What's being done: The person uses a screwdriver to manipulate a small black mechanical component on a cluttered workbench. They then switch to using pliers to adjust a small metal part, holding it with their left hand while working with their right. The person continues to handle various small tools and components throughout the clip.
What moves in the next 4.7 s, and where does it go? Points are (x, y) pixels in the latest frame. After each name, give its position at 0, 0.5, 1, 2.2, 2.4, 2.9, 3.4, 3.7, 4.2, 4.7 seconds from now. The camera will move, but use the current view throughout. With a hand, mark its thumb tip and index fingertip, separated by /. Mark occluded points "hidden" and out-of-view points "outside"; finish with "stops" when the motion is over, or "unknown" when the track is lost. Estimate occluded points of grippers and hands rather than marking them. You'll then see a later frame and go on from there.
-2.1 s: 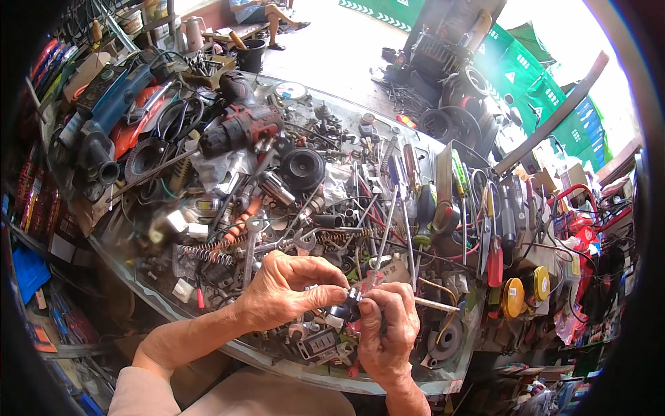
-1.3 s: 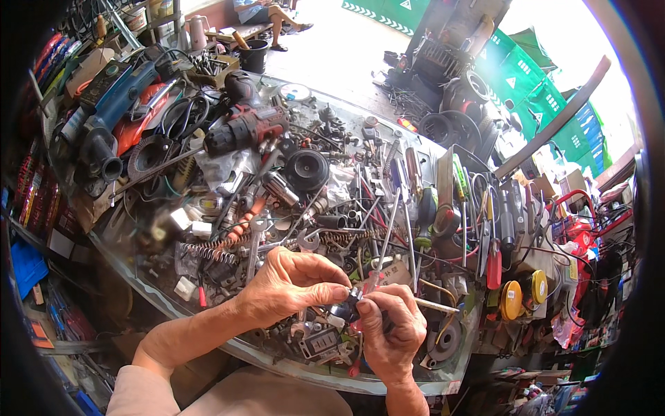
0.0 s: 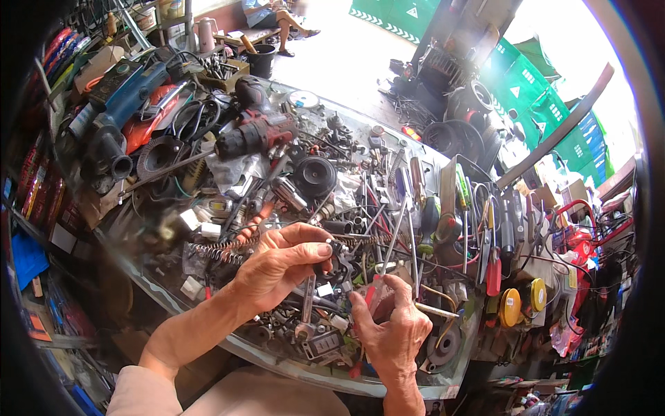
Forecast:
small black switch component: (323, 260) (299, 220) (299, 221) (300, 223) (300, 222) (301, 222) (302, 217) (290, 215) (291, 212) (294, 218)
long red-handled screwdriver: (384, 266) (417, 256) (384, 284) (378, 276) (379, 275) (380, 275) (372, 282) (365, 284) (378, 280) (373, 283)
left hand: (319, 249)/(327, 236) (287, 206)/(296, 197) (287, 201)/(297, 193) (288, 200)/(296, 199) (289, 199)/(298, 197) (290, 200)/(298, 196) (288, 199)/(295, 198) (280, 200)/(287, 192) (276, 192)/(286, 192) (280, 198)/(289, 195)
right hand: (361, 299)/(390, 280) (468, 305)/(469, 294) (457, 331)/(460, 314) (457, 321)/(455, 310) (457, 320)/(453, 309) (455, 322)/(453, 309) (438, 335)/(447, 320) (428, 338)/(442, 326) (444, 331)/(449, 317) (439, 332)/(446, 317)

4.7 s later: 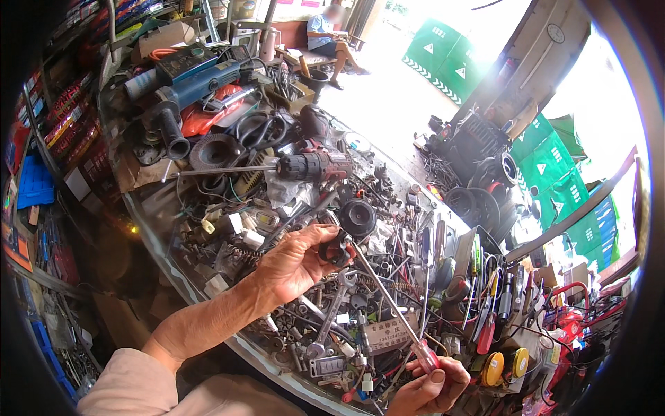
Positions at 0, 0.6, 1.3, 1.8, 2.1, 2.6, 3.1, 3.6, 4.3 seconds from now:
small black switch component: (338, 250) (336, 250) (341, 259) (343, 265) (350, 248) (377, 278) (380, 281) stops
long red-handled screwdriver: (401, 317) (401, 314) (414, 322) (417, 324) (433, 304) (447, 321) stops
left hand: (330, 229)/(338, 228) (330, 230)/(336, 229) (336, 242)/(344, 237) (333, 246)/(342, 243) (345, 231)/(351, 229) (371, 264)/(377, 257) (373, 270)/(379, 261) stops
right hand: (439, 368)/(446, 358) (441, 358)/(448, 350) (454, 355)/(466, 344) (454, 354)/(468, 345) (467, 329)/(474, 327) (495, 339)/(492, 338) stops

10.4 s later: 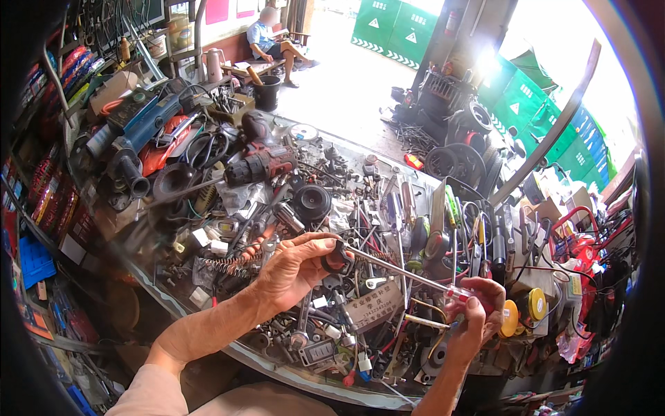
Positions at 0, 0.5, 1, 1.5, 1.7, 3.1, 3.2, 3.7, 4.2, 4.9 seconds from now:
right hand: (481, 290)/(479, 287) (480, 288)/(480, 286) (481, 292)/(480, 286) (479, 291)/(482, 284) (477, 293)/(479, 290) (471, 287)/(473, 283) stops

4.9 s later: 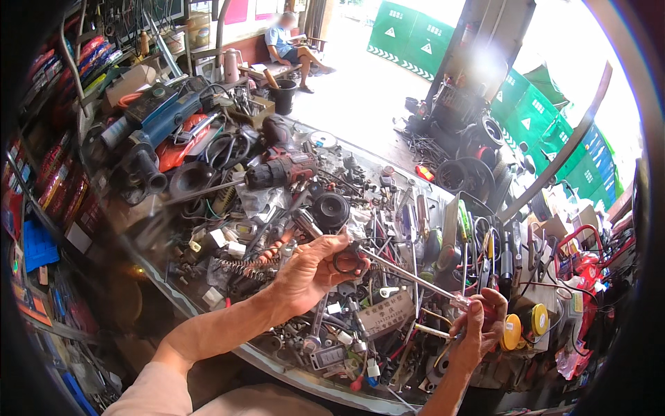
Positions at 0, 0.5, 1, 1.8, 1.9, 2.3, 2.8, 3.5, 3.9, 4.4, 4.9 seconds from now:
small black switch component: (349, 260) (351, 264) (349, 242) (346, 250) (350, 252) (360, 265) stops
long red-handled screwdriver: (432, 287) (435, 292) (488, 271) (467, 277) (458, 282) (434, 287) (434, 286) (431, 284) (429, 286) (432, 289) (433, 291)
left hand: (342, 242)/(350, 242) (345, 248)/(350, 243) (346, 242)/(348, 223) (335, 240)/(365, 239) (339, 243)/(366, 239) (349, 252)/(368, 241) (352, 254)/(364, 240) (354, 254)/(361, 239) (353, 252)/(360, 238) (352, 253)/(356, 243) (351, 251)/(358, 247)
right hand: (478, 301)/(485, 293) (481, 301)/(489, 294) (517, 306)/(508, 295) (506, 301)/(496, 291) (503, 300)/(494, 291) (491, 298)/(488, 297) (487, 298)/(485, 298) (488, 300)/(483, 299) (488, 301)/(484, 299) (491, 298)/(483, 299) (495, 299)/(485, 299)

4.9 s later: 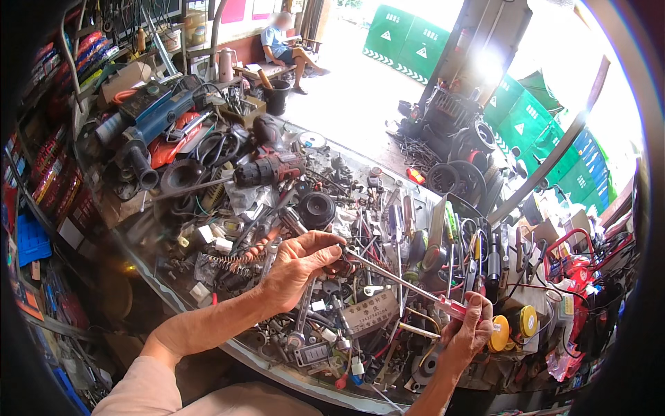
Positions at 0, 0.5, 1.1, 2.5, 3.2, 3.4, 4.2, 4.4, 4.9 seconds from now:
left hand: (335, 249)/(342, 245) (329, 241)/(333, 239) (332, 245)/(339, 245) (332, 248)/(338, 243) (331, 244)/(335, 234) stops

